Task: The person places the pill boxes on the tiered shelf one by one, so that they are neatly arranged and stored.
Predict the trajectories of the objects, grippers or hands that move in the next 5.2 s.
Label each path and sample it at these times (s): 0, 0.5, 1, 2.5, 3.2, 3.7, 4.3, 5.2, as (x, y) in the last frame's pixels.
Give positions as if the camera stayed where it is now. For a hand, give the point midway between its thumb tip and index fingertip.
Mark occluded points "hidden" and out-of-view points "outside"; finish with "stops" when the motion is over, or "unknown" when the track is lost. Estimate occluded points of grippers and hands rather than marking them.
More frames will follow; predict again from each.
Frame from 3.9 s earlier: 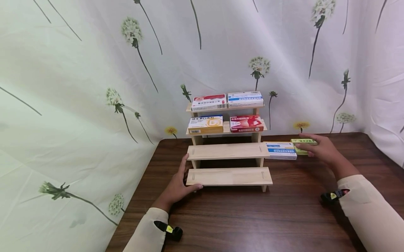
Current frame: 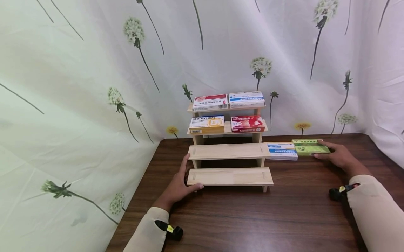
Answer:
green pill box: (311, 147) (311, 146) (312, 146) (315, 138) (312, 137) (308, 138) (303, 140) (287, 148)
right hand: (308, 146) (309, 147) (311, 145) (317, 139) (314, 136) (310, 138) (305, 141) (289, 150)

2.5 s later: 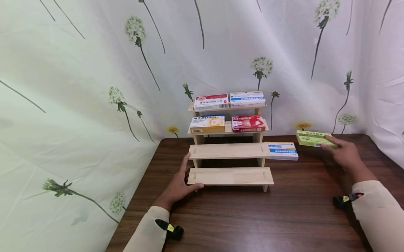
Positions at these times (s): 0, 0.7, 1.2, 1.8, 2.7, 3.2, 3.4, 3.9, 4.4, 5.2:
green pill box: (316, 139) (312, 137) (309, 138) (304, 140) (288, 148) (274, 148) (266, 150) (250, 152) (235, 150) (220, 148)
right hand: (317, 139) (314, 136) (310, 138) (305, 141) (290, 150) (274, 151) (267, 153) (250, 155) (235, 152) (218, 152)

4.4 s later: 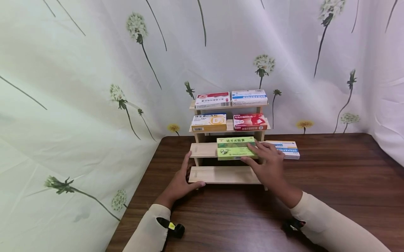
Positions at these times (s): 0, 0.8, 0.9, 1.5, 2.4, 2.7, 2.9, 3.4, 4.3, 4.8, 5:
green pill box: (237, 148) (221, 147) (220, 147) (212, 148) (210, 147) stops
right hand: (236, 151) (219, 150) (218, 150) (210, 150) (206, 151) (206, 151) (207, 151) (206, 150) (208, 151) (212, 151) (215, 152)

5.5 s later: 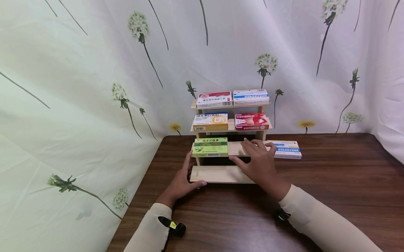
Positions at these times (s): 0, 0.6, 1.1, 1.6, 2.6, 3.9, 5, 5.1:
right hand: (227, 150) (239, 148) (252, 148) (267, 145) (281, 142) (283, 149) stops

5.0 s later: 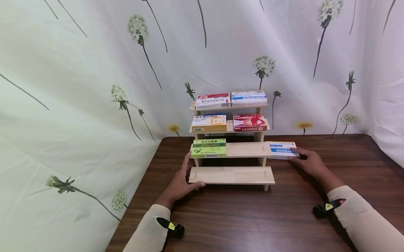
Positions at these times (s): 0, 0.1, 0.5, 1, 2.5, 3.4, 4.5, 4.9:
white and blue pill box: (283, 150) (284, 150) (283, 150) (284, 150) (285, 149) (288, 144) (294, 133) (296, 132)
right hand: (282, 152) (282, 152) (282, 153) (283, 153) (284, 151) (288, 146) (294, 138) (296, 138)

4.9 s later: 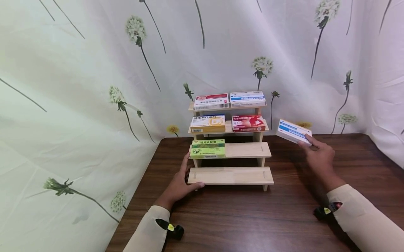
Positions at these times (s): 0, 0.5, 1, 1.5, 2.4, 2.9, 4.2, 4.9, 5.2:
white and blue pill box: (294, 132) (299, 133) (302, 133) (299, 135) (283, 136) (270, 138) (254, 147) stops
right hand: (295, 138) (300, 139) (305, 140) (304, 142) (287, 144) (274, 145) (257, 151) (254, 150) (253, 150)

